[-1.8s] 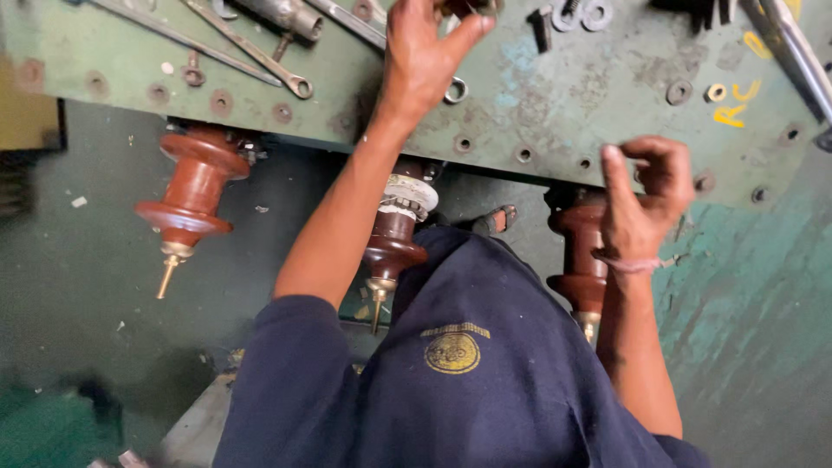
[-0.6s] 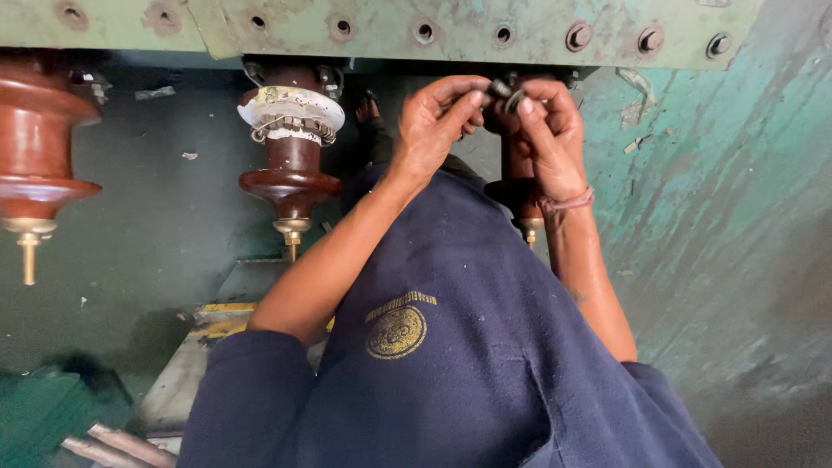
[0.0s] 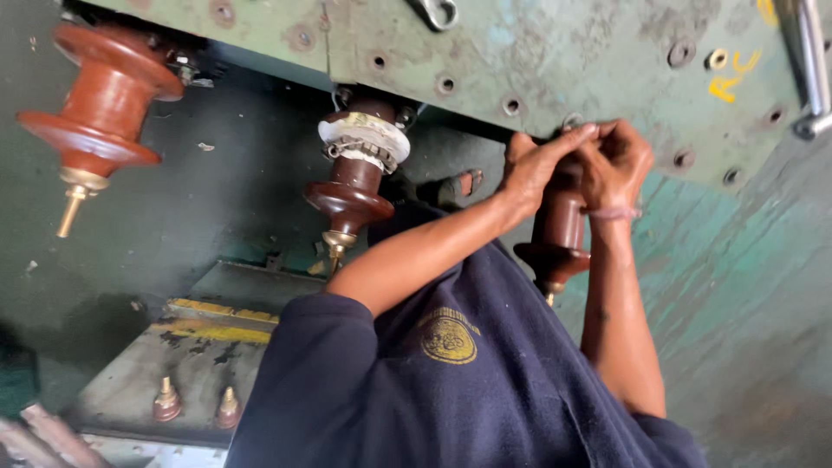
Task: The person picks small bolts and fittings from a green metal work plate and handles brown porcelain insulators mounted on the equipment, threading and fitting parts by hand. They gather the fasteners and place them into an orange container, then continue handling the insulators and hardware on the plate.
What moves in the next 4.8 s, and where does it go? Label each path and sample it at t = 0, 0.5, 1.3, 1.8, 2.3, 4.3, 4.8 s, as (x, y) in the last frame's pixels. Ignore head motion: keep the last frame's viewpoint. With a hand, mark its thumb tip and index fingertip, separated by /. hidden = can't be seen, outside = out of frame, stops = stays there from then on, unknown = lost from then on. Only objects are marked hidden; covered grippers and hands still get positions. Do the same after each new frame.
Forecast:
rusty hex bolt: hidden hidden (524, 125) (516, 119) (514, 108) hidden (513, 105)
rusty hex bolt: hidden hidden hidden hidden hidden (525, 2) (545, 122)
left hand: (583, 131)/(583, 134) (566, 176)/(552, 181) (510, 130)/(523, 117) (504, 143)/(491, 115) (517, 114)/(508, 98) unknown
right hand: (581, 133)/(596, 140) outside (546, 151)/(538, 134) (522, 127)/(525, 114) (521, 117)/(526, 109) (524, 26)/(545, 20) (532, 152)/(561, 143)

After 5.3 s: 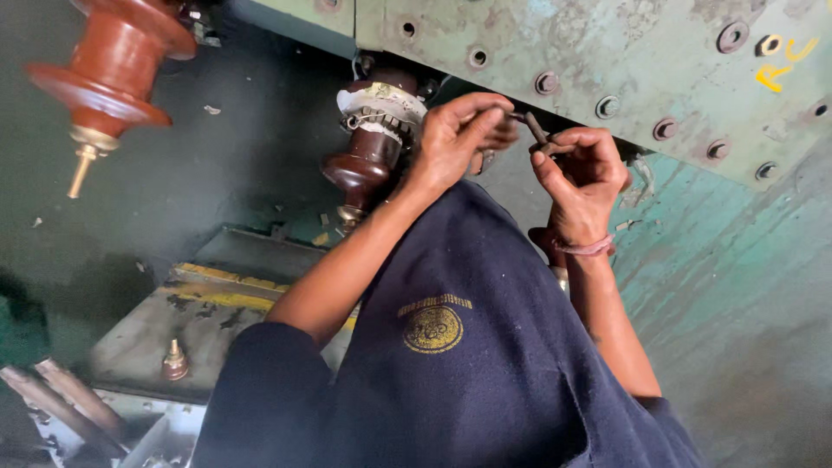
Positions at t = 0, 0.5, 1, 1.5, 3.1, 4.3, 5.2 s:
rusty hex bolt: (537, 131) (506, 132) (480, 79) hidden hidden (488, 65) (481, 51)
rusty flat washer: (515, 116) (504, 115) (482, 90) hidden hidden hidden (480, 55)
left hand: (496, 112)/(508, 106) (493, 122)/(502, 103) (484, 98)/(481, 82) (475, 56)/(470, 52) (469, 59)/(447, 33) (498, 71)/(453, 65) (444, 88)/(441, 79)
right hand: (536, 156)/(562, 142) (503, 158)/(524, 141) (510, 130)/(541, 117) (533, 113)/(557, 113) outside (582, 172)/(598, 168) outside

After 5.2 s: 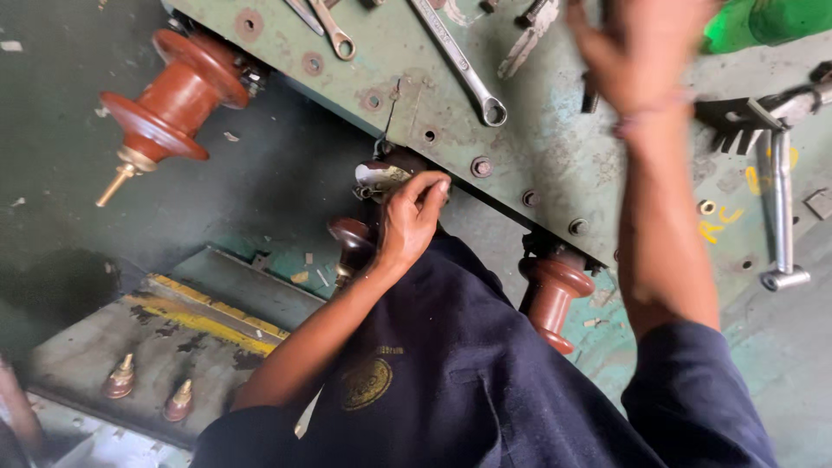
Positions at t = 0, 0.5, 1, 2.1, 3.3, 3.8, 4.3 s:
rusty hex bolt: hidden hidden (550, 45) (442, 192) hidden (425, 135) (425, 135)
right hand: (611, 7)/outside outside (556, 61)/(569, 72) (456, 195)/(484, 186) (375, 77)/(398, 46) outside unknown

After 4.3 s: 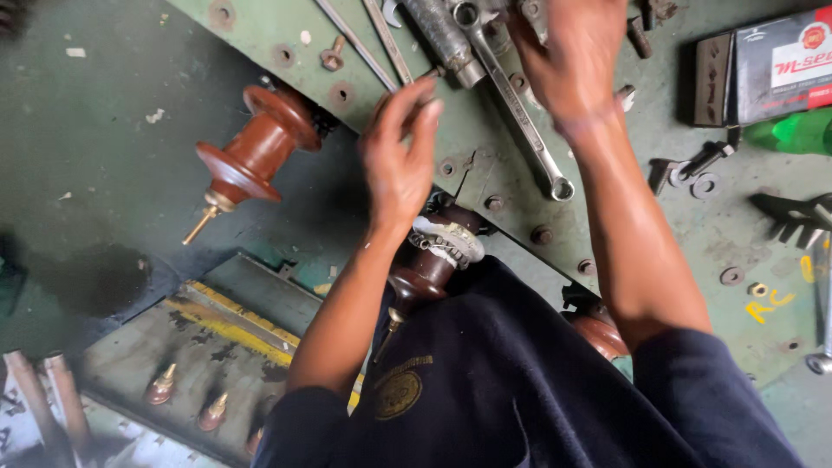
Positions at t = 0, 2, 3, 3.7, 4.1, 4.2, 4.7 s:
dark hex bolt: hidden (584, 193) (417, 262) (444, 190) (459, 153) hidden hidden
left hand: (437, 108)/(430, 88) (536, 122)/(540, 100) (411, 253)/(420, 244) (480, 147)/(475, 138) (470, 157)/(464, 148) (463, 170)/(463, 152) (479, 192)/(487, 178)

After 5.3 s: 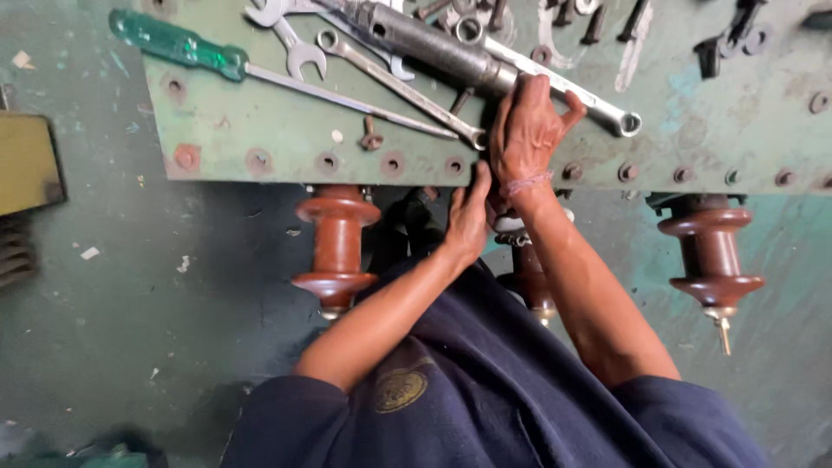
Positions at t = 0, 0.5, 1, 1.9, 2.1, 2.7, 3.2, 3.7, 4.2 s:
dark hex bolt: hidden hidden (539, 69) (455, 200) (481, 167) (460, 188) (477, 184) (464, 187) (444, 164)
dark flat washer: hidden hidden hidden (443, 183) (421, 162) (448, 175) (448, 169) (458, 184) (444, 164)
left hand: (483, 168)/(503, 169) (465, 73)/(462, 62) outside (438, 183)/(444, 178) (420, 170)/(423, 166) (440, 183)/(443, 169) (442, 182)/(434, 158) (458, 192)/(457, 175) (446, 173)/(442, 167)

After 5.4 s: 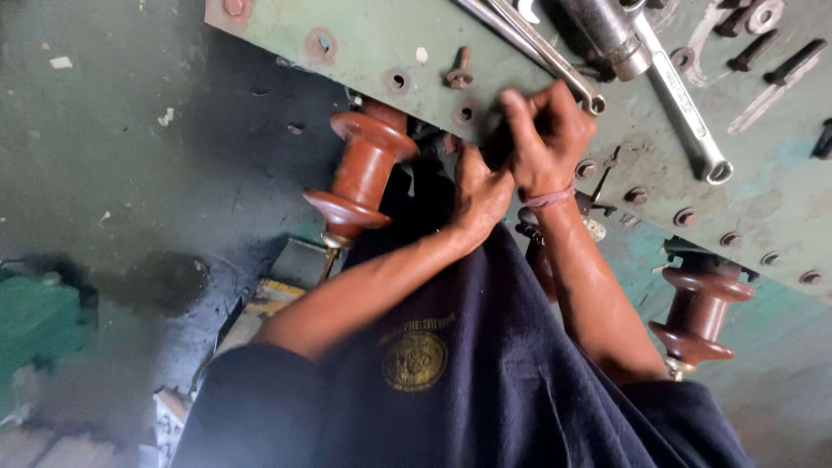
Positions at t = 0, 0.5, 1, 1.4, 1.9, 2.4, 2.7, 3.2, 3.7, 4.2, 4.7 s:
rusty bolt with washer: (460, 70) (460, 70) (493, 122) (501, 171) (433, 120) (454, 116) (466, 107) hidden hidden hidden hidden
left hand: (520, 151)/(499, 125) (471, 151)/(469, 151) (485, 128)/(490, 98) (498, 181)/(503, 153) (440, 124)/(437, 104) (484, 113)/(464, 100) (476, 109)/(465, 100) (459, 122)/(448, 102) (467, 138)/(468, 128) (429, 127)/(437, 134) outside
right hand: (508, 89)/(529, 112) (504, 73)/(536, 85) (504, 122)/(522, 97) (514, 152)/(504, 151) (551, 166)/(551, 180) (532, 141)/(545, 151) (503, 108)/(520, 119) (441, 21)/(460, 12) (454, 25)/(479, 36) (470, 15)/(493, 29) (490, 12)/(511, 28)

